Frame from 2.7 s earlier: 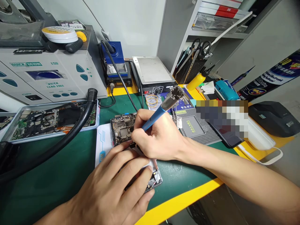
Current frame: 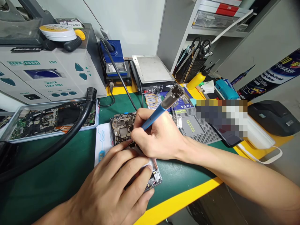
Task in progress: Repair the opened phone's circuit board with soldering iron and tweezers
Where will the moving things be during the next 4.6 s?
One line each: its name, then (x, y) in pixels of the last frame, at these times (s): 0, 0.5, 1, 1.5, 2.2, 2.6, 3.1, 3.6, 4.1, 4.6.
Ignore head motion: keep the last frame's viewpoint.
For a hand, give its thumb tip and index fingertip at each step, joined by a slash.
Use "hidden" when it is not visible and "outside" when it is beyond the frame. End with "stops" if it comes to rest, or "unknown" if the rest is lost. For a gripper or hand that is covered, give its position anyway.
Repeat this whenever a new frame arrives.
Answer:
blue-handled brush tool: (161, 109) (161, 108) (161, 109) (161, 109) (161, 109) (175, 114) (176, 109) (160, 108) (162, 120) (159, 120)
left hand: (147, 181)/(152, 171) (147, 181)/(152, 171) (147, 181)/(152, 171) (147, 182)/(152, 172) (147, 181)/(152, 171) (147, 182)/(152, 172) (148, 186)/(152, 169) (149, 184)/(150, 172) (145, 188)/(149, 170) (145, 185)/(150, 169)
right hand: (137, 130)/(141, 136) (138, 129)/(141, 136) (137, 130)/(140, 136) (137, 129)/(140, 136) (138, 130)/(140, 136) (137, 131)/(137, 133) (130, 131)/(132, 124) (128, 129)/(128, 127) (126, 136)/(128, 134) (126, 137)/(127, 136)

